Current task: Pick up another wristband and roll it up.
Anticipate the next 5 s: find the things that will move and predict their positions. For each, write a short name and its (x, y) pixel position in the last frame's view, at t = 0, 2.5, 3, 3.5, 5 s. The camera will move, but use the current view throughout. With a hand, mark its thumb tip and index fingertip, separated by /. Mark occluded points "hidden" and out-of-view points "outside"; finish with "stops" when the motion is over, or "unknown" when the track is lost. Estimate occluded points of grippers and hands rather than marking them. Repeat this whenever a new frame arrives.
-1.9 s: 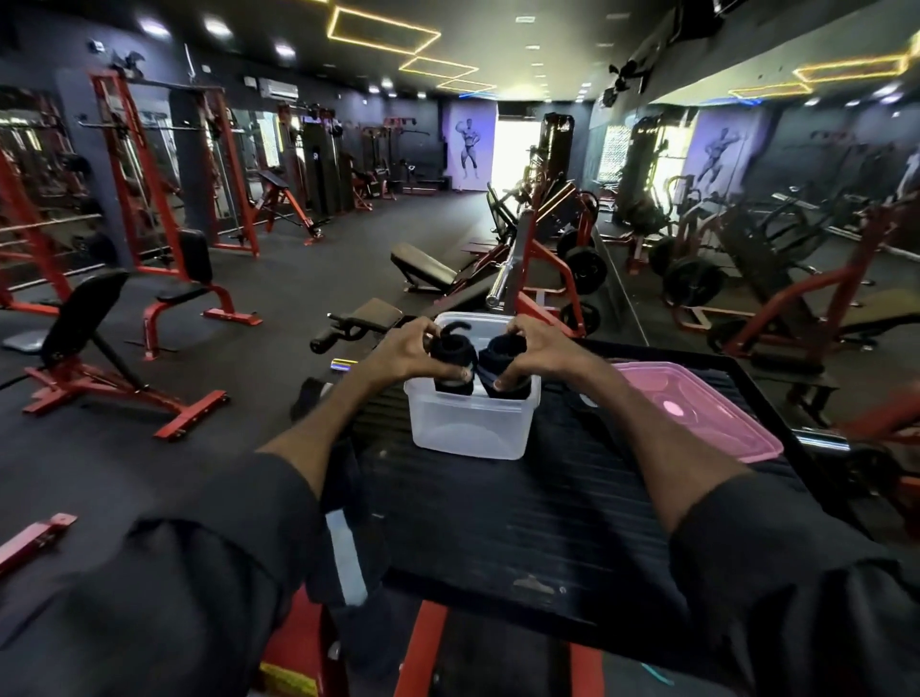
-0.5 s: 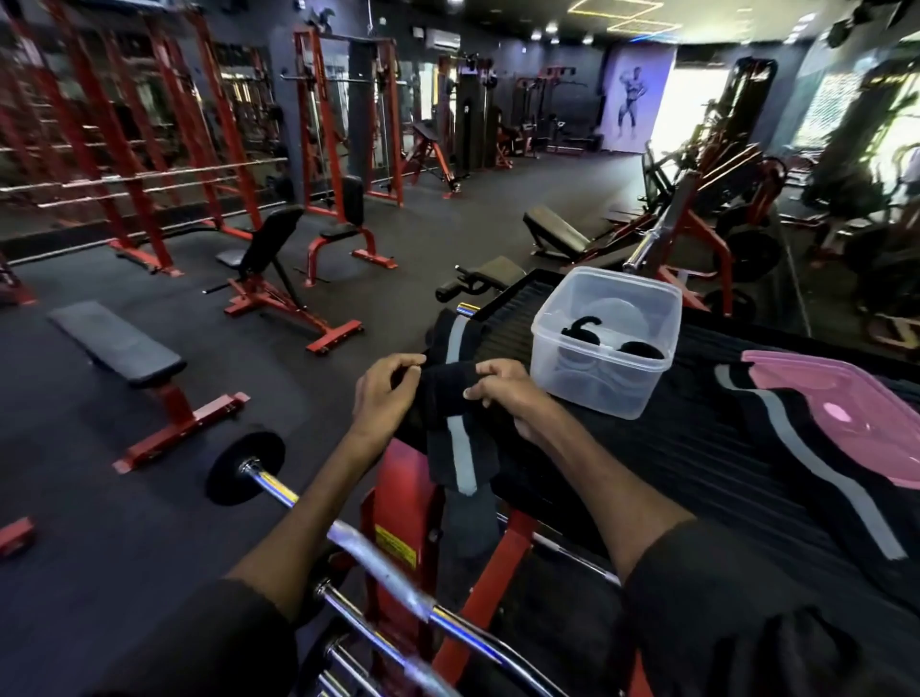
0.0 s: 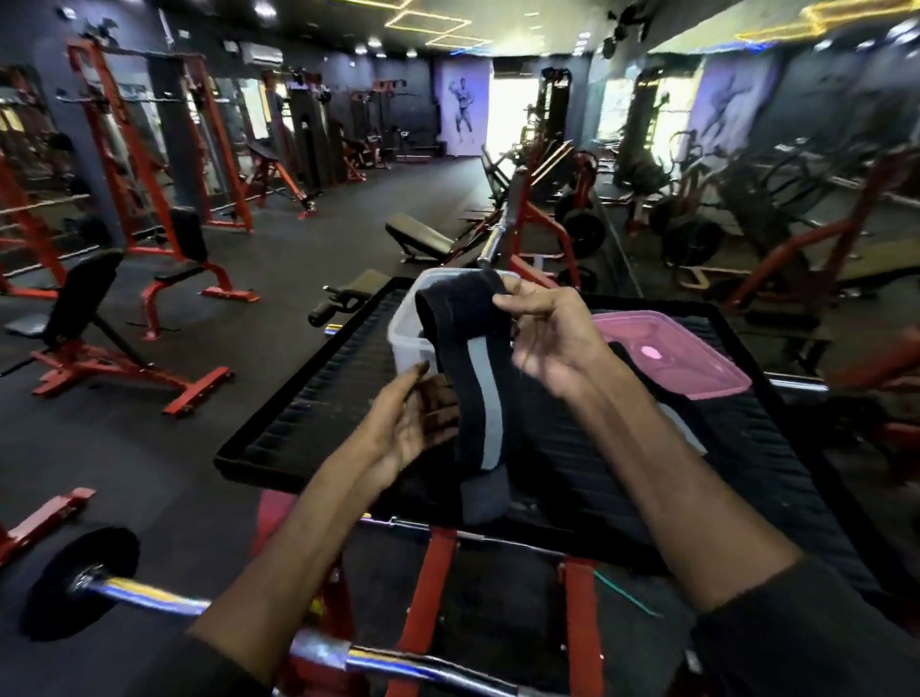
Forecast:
black wristband with grey stripe: (477, 359) (626, 363) (615, 432) (608, 435) (599, 446)
left hand: (429, 364)/(463, 382) (645, 333)/(675, 346) (615, 345)/(625, 345) (597, 361)/(597, 368) (596, 392)/(600, 376)
right hand: (500, 310)/(481, 286) (669, 277)/(678, 245) (635, 346)/(630, 345) (623, 369)/(621, 351) (618, 392)/(612, 371)

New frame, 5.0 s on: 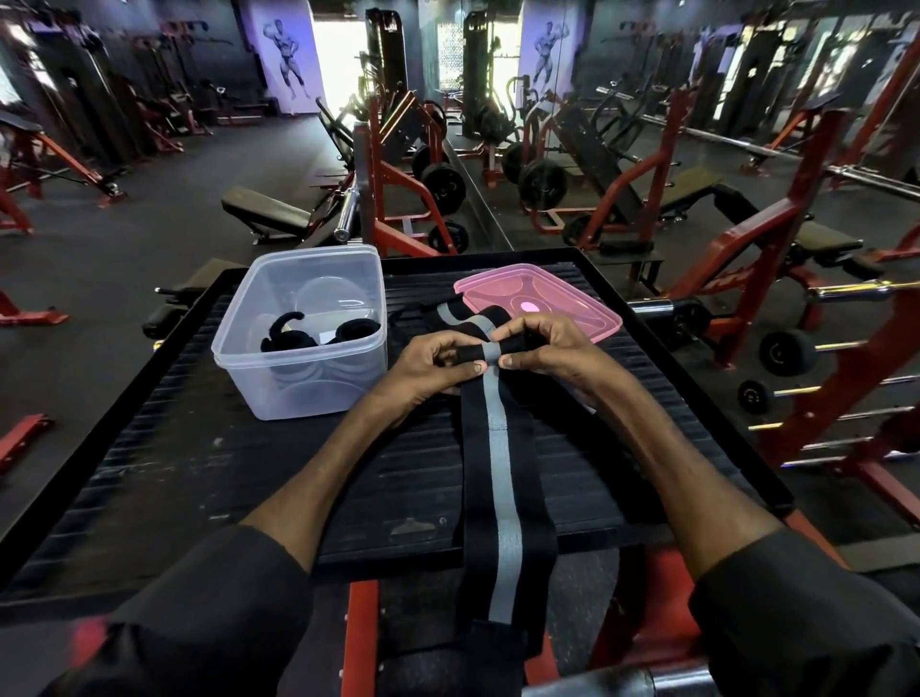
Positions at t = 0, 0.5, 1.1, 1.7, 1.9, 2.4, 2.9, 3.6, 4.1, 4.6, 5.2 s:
black wristband with grey stripe: (496, 424) (487, 432) (488, 438) (492, 440) (492, 448) (493, 451) (503, 468) (499, 462) (501, 455) (494, 447) (484, 414)
left hand: (482, 369)/(483, 350) (471, 377)/(470, 348) (475, 387)/(474, 365) (466, 392)/(473, 371) (469, 394)/(475, 381) (478, 416)/(479, 384) (480, 426)/(488, 406) (486, 431)/(478, 393) (480, 428)/(483, 402) (479, 427)/(476, 387) (480, 416)/(479, 385)
right hand: (504, 364)/(493, 342) (495, 351)/(489, 354) (493, 377)/(488, 358) (488, 375)/(483, 363) (488, 390)/(483, 368) (495, 383)/(488, 381) (506, 428)/(500, 401) (500, 404)/(498, 402) (503, 427)/(496, 389) (498, 385)/(493, 397) (499, 423)/(497, 380)

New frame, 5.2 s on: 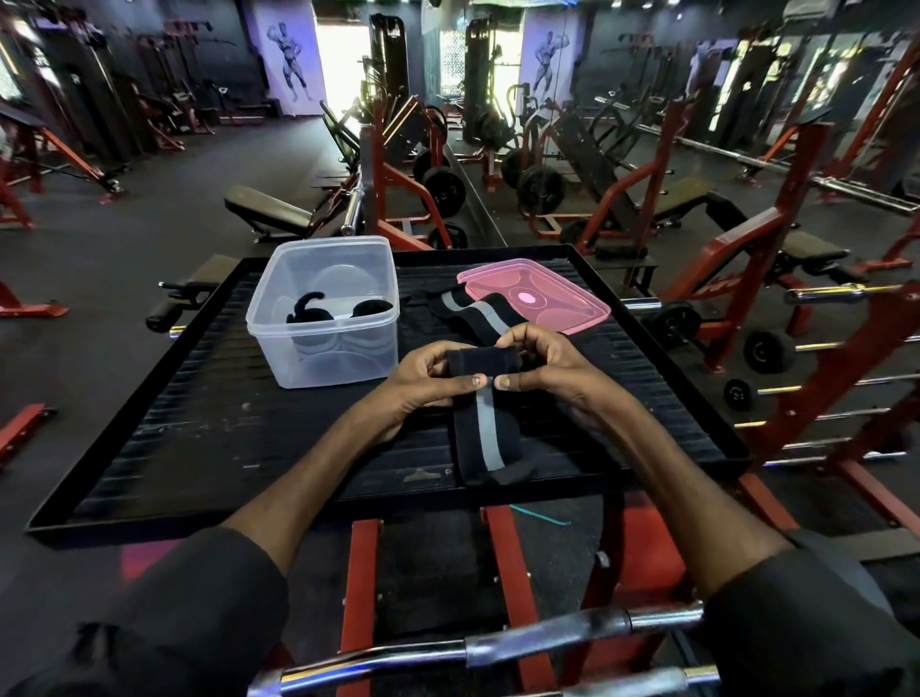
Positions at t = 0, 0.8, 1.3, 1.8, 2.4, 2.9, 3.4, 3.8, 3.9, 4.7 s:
black wristband with grey stripe: (484, 381) (483, 365) (489, 372) (494, 363) (491, 365) (505, 347) (541, 337) (540, 332) (540, 330) (533, 371)
left hand: (481, 382)/(480, 357) (489, 378)/(479, 337) (484, 384)/(481, 358) (480, 365)/(486, 353) (483, 384)/(478, 347) (484, 355)/(478, 340) (480, 369)/(471, 334) (477, 357)/(472, 337) (477, 362)/(466, 335) (392, 352)/(397, 339)
right hand: (497, 389)/(497, 351) (492, 369)/(490, 349) (508, 361)/(494, 332) (498, 369)/(499, 343) (496, 354)/(482, 353) (493, 381)/(492, 339) (490, 372)/(483, 334) (495, 367)/(479, 317) (497, 361)/(475, 326) (435, 377)/(432, 340)

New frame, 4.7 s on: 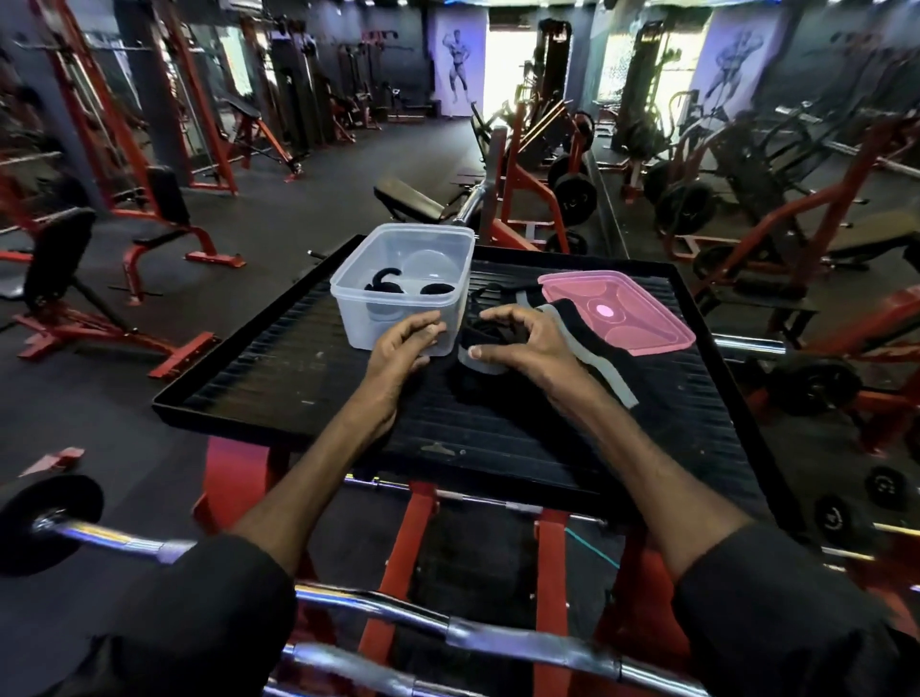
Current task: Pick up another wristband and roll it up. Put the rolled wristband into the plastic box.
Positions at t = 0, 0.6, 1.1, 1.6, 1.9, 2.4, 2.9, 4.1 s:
black wristband with grey stripe: (484, 346) (414, 383) stops
black wristband with grey stripe: (586, 356) (606, 368) (634, 349) (575, 431) (574, 437) (595, 412) stops
left hand: (437, 329)/(445, 319) (583, 322)/(607, 311) (567, 336)/(567, 337) (591, 368)/(577, 351) (577, 377)/(566, 352) (592, 326)/(578, 301) (597, 342)/(593, 334) (589, 353)/(594, 334)
right hand: (468, 360)/(476, 326) (620, 362)/(623, 335) (649, 333)/(652, 315) (643, 363)/(634, 351) (583, 353)/(575, 333) (663, 338)/(643, 324) (622, 343)/(615, 325) (618, 336)/(611, 326)

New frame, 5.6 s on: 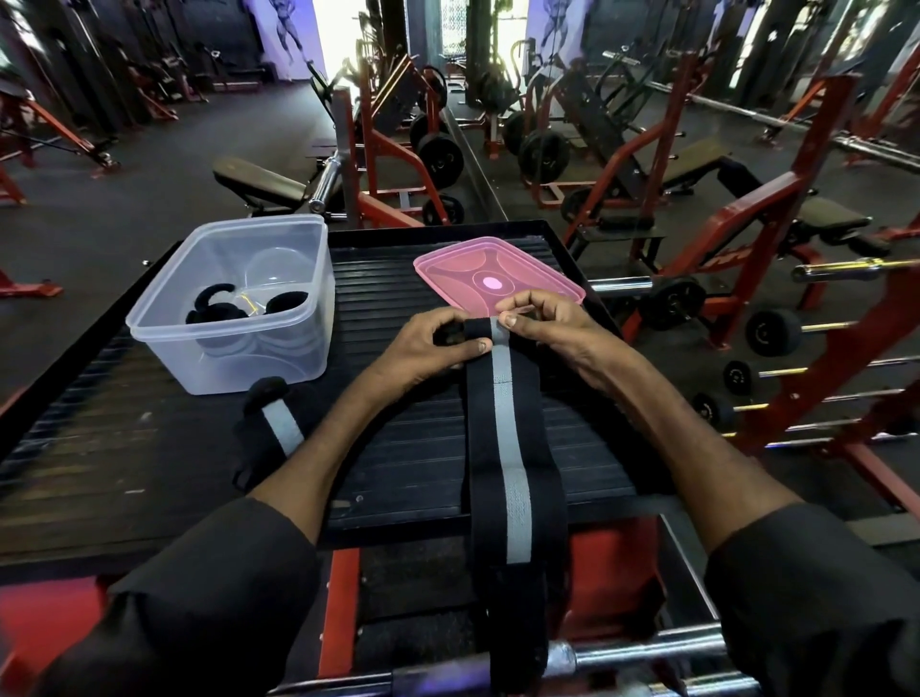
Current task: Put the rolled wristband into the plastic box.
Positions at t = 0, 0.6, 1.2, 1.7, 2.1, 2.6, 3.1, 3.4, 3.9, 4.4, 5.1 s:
black wristband with grey stripe: (505, 402) (505, 398) (503, 386) (501, 385) (504, 376) (498, 371) (496, 356) (497, 353) (496, 346) stops
left hand: (486, 345)/(483, 332) (484, 349)/(485, 328) (482, 355)/(482, 329) (488, 352)/(482, 322) (484, 355)/(484, 336) (487, 352)/(481, 320) (485, 345)/(484, 329) (485, 349)/(481, 328) (489, 351)/(487, 329) (480, 356)/(476, 308) (488, 367)/(480, 329)
right hand: (502, 320)/(498, 316) (503, 320)/(497, 324) (515, 359)/(505, 323) (505, 317)/(499, 337) (504, 361)/(503, 324) (498, 325)/(491, 338) (504, 367)/(499, 322) (507, 322)/(501, 312) (509, 367)/(499, 323) (494, 338)/(492, 327) (499, 337)/(486, 329)

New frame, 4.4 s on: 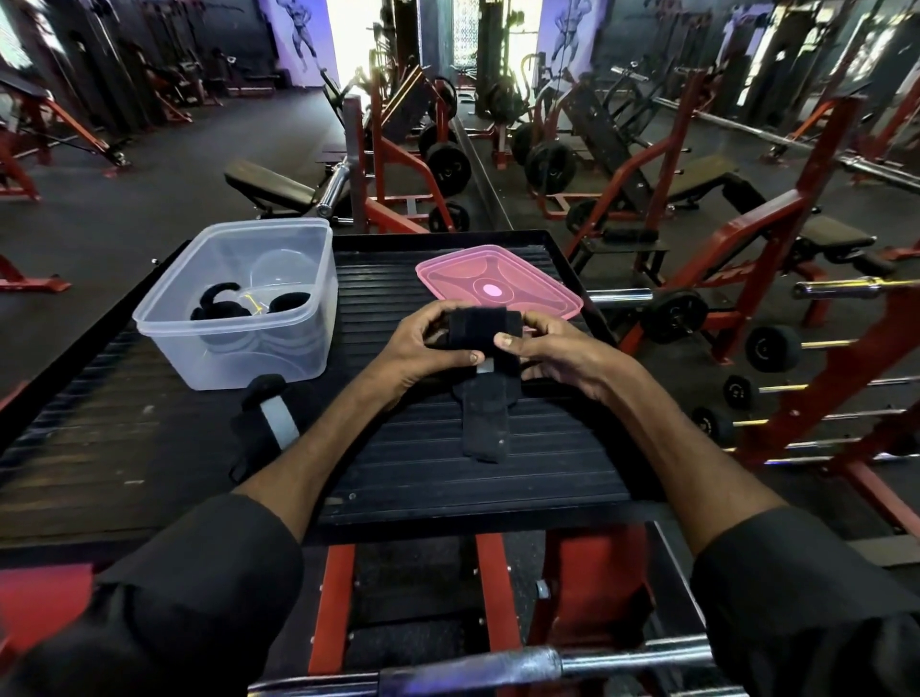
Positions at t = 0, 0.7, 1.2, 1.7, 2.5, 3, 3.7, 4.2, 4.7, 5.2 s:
black wristband with grey stripe: (277, 423) (277, 423) (277, 423) (277, 423) (277, 423) (277, 423) (272, 428) (271, 414) (334, 388) (338, 384)
black wristband with grey stripe: (484, 342) (486, 349) (481, 333) (487, 340) (495, 333) (488, 355) (380, 376) (399, 368) stops
left hand: (476, 361)/(474, 314) (484, 372)/(477, 335) (480, 361)/(480, 333) (489, 373)/(479, 326) (476, 352)/(474, 318) (471, 382)/(474, 330) (275, 439)/(243, 394) (285, 455)/(270, 398) (346, 431)/(324, 372) (358, 415)/(345, 367)
right hand: (490, 344)/(489, 333) (496, 342)/(483, 334) (497, 358)/(493, 320) (507, 350)/(490, 315) (505, 369)/(486, 314) (492, 400)/(482, 342) (381, 428)/(371, 363) (400, 415)/(390, 354) (405, 412)/(398, 359) (391, 419)/(390, 362)

